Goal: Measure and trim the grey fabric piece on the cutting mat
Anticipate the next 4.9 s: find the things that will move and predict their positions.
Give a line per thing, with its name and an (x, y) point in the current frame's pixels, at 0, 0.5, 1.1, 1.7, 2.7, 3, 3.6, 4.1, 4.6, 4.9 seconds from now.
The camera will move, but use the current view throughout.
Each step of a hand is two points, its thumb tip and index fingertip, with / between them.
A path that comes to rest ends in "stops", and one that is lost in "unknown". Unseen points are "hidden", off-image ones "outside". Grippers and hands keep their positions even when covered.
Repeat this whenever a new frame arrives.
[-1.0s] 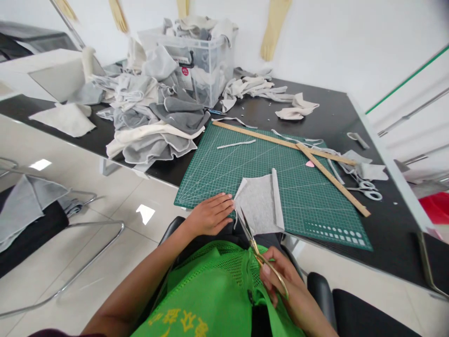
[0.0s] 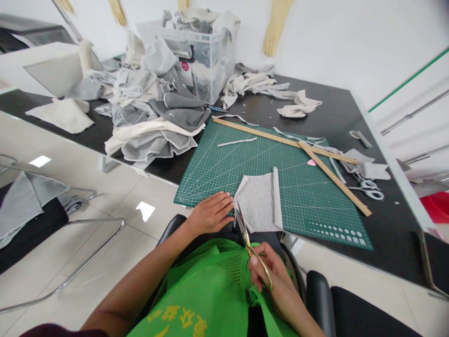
gold-handled scissors: (246, 238) (241, 228) (239, 223) (238, 223) (236, 225) (236, 224) (238, 221) (237, 220) (236, 220) (240, 225)
right hand: (252, 255)/(254, 259) (244, 242)/(246, 247) (242, 237)/(244, 243) (241, 237)/(243, 244) (237, 239)/(239, 244) (236, 240)/(239, 244) (239, 232)/(242, 239) (238, 231)/(242, 238) (237, 232)/(239, 237) (243, 239)/(244, 243)

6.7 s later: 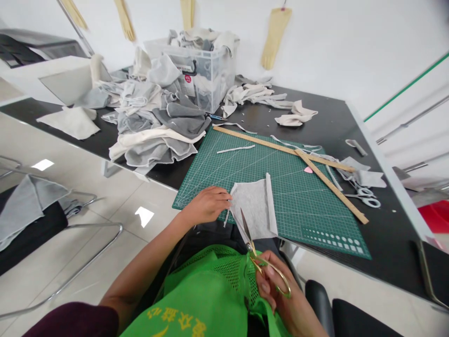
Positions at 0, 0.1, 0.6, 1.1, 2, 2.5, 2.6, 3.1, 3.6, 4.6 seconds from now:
gold-handled scissors: (252, 247) (252, 247) (248, 249) (245, 248) (236, 236) (237, 238) (239, 241) (240, 244) (239, 241) (231, 223)
left hand: (226, 206)/(230, 208) (227, 208)/(229, 207) (224, 218)/(228, 206) (224, 219)/(228, 205) (223, 222)/(227, 208) (223, 221)/(229, 204) (223, 222)/(229, 205) (226, 225)/(228, 201) (224, 228)/(228, 208) (222, 228)/(228, 207)
right hand: (265, 263)/(259, 268) (264, 263)/(258, 268) (259, 267)/(257, 271) (255, 270)/(253, 273) (241, 250)/(241, 253) (244, 254)/(244, 256) (246, 256)/(246, 259) (247, 259)/(248, 262) (245, 256)/(246, 259) (233, 235)/(237, 239)

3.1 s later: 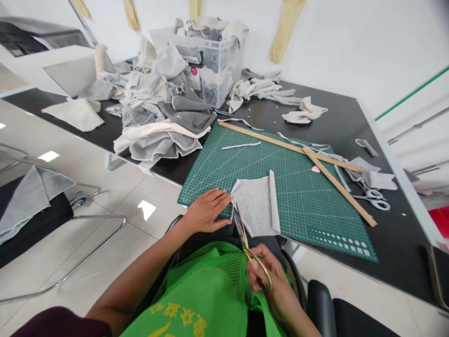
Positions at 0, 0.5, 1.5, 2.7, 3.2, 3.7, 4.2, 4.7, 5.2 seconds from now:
gold-handled scissors: (245, 242) (244, 238) (237, 221) (236, 221) (237, 222) (237, 224) (237, 224) (236, 225) (236, 218)
left hand: (230, 222)/(234, 198) (228, 225)/(233, 205) stops
right hand: (253, 257)/(252, 260) (250, 254)/(251, 257) (239, 233)/(242, 237) (237, 233)/(241, 238) (239, 234)/(242, 240) (239, 236)/(241, 239) (237, 238)/(240, 241) (238, 238)/(241, 242) (239, 229)/(244, 237)

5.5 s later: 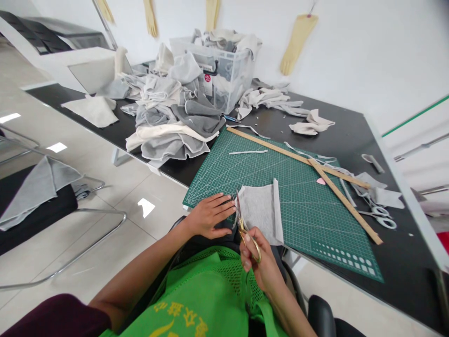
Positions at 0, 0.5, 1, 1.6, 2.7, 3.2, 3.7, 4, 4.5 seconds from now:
gold-handled scissors: (241, 224) (242, 226) (242, 224) (242, 226) (241, 226) (248, 237) (265, 244) (276, 233) (282, 234)
left hand: (229, 232)/(238, 210) (231, 233)/(239, 207) (231, 234)/(238, 210) (231, 232)/(238, 210) (230, 234)/(237, 210) (232, 234)/(239, 208) (243, 224)/(242, 203) (252, 204)/(244, 202) (237, 201)/(244, 195)
right hand: (246, 234)/(249, 244) (246, 235)/(248, 244) (246, 233)/(248, 243) (245, 236)/(246, 243) (243, 237)/(245, 242) (254, 250)/(253, 255) (278, 259)/(272, 266) (284, 240)/(281, 254) (292, 242)/(288, 257)

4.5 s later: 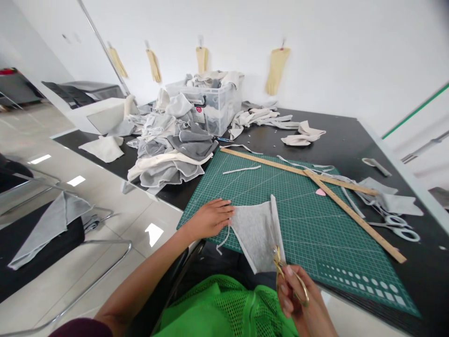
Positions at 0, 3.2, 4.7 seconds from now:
gold-handled scissors: (277, 257) (286, 259) (266, 258)
left hand: (230, 223)/(237, 216) (238, 232)/(242, 221) (238, 232)/(242, 222)
right hand: (287, 267)/(286, 285) (290, 268)/(289, 274) (272, 274)/(268, 271)

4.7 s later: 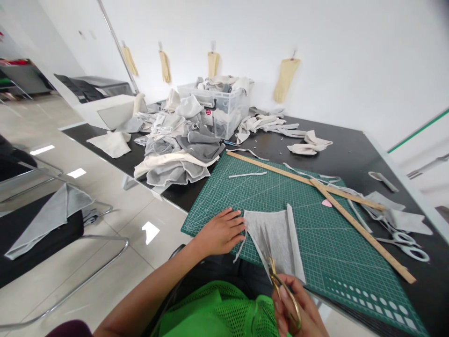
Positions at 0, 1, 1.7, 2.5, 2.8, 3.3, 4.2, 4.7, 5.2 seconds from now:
gold-handled scissors: (273, 268) (273, 272) (258, 258) (252, 249) (252, 249) (251, 250) (251, 247) stops
right hand: (281, 284)/(275, 281) (284, 293)/(277, 292) (263, 275)/(262, 273) (255, 262)/(257, 265) (256, 262)/(256, 265) (253, 262)/(255, 265) (254, 258)/(255, 264) (256, 254)/(256, 263) (256, 254)/(255, 263)

